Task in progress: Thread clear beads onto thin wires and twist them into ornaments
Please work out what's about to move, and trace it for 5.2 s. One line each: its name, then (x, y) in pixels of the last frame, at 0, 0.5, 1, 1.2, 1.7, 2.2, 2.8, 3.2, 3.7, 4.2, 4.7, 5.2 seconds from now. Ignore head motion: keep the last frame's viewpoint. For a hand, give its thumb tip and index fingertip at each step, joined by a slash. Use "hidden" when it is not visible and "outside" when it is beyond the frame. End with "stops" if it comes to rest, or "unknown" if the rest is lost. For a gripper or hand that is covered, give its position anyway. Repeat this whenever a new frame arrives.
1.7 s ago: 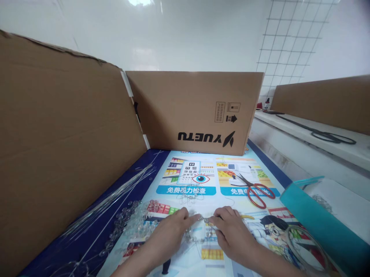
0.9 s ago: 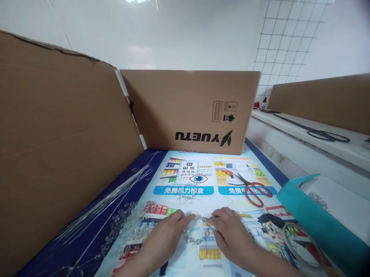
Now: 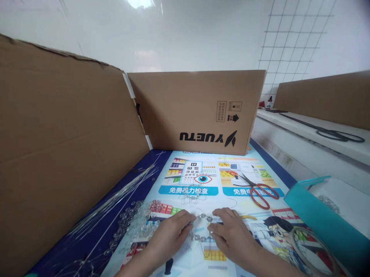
left hand: (190, 224)/(199, 220) (188, 228)/(199, 222) (187, 228)/(199, 220) (187, 228)/(198, 218) (192, 214)/(193, 219) (194, 212)/(195, 216) (192, 209)/(193, 214) (195, 209)/(196, 212) (188, 238)/(194, 231) (188, 237)/(198, 232) (184, 236)/(198, 234) (183, 228)/(192, 222)
right hand: (218, 231)/(211, 232) (213, 246)/(205, 235) (209, 260)/(201, 244) (211, 256)/(202, 242) (216, 224)/(208, 220) (206, 217)/(199, 213) (206, 215)/(202, 219) (206, 215)/(202, 219) (213, 238)/(208, 230) (212, 245)/(208, 238) (213, 243)/(207, 234) (223, 234)/(213, 221)

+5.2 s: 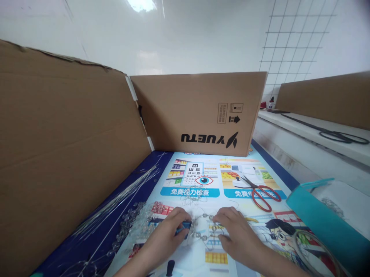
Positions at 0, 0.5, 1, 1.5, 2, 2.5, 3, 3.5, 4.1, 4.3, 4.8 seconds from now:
left hand: (183, 230)/(193, 224) (185, 225)/(193, 224) (188, 226)/(198, 222) (189, 232)/(199, 218) (187, 232)/(199, 218) (188, 234)/(200, 219) (191, 232)/(199, 222) (191, 231)/(199, 220) (188, 225)/(194, 218) (189, 229)/(197, 222) (187, 235)/(204, 224)
right hand: (224, 236)/(214, 224) (239, 220)/(228, 220) (221, 228)/(222, 232) (221, 226)/(221, 230) (213, 242)/(208, 238) (223, 240)/(213, 231) (225, 228)/(214, 218) (221, 229)/(213, 220) (221, 231)/(211, 216) stops

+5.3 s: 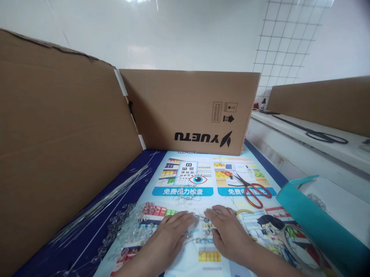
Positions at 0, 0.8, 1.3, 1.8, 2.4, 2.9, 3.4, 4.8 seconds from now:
left hand: (180, 236)/(197, 220) (178, 236)/(197, 218) (178, 234)/(196, 217) (178, 234)/(197, 216) (179, 233)/(196, 217) (181, 233)/(196, 216) (180, 232)/(192, 217) (183, 242)/(184, 248)
right hand: (216, 232)/(205, 213) (217, 230)/(205, 211) (216, 229)/(205, 210) (217, 229)/(205, 210) (216, 228)/(206, 210) (216, 229)/(205, 212) (217, 227)/(206, 212) (205, 250)/(204, 245)

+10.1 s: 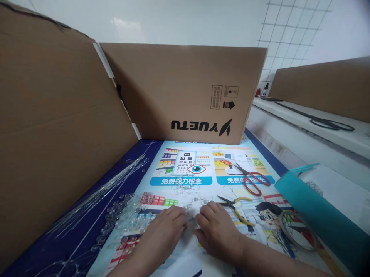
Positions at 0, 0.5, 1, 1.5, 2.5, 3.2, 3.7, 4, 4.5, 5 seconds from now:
left hand: (182, 224)/(187, 229) (182, 224)/(188, 226) (183, 236)/(191, 231) (184, 236)/(192, 231) (181, 218)/(187, 212) (179, 214)/(186, 213) unknown
right hand: (198, 232)/(200, 226) (201, 226)/(201, 224) (200, 224)/(202, 223) (202, 223)/(203, 223) (201, 223)/(202, 222) (201, 224)/(203, 225) (201, 225)/(203, 225) (200, 227)/(202, 226) (212, 206)/(206, 201) (209, 206)/(203, 198)

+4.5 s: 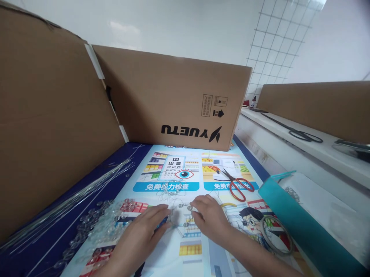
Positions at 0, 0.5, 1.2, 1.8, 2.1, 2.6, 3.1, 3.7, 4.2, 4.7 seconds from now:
left hand: (169, 222)/(173, 211) (166, 218)/(173, 204) (165, 220)/(172, 207) (164, 222)/(171, 206) (164, 226)/(171, 206) (163, 226)/(167, 221) stops
right hand: (197, 212)/(191, 207) (194, 212)/(189, 204) (188, 207)/(178, 199) (187, 208)/(181, 201) (187, 209)/(181, 200) (197, 203)/(190, 204) (195, 207)/(190, 208) stops

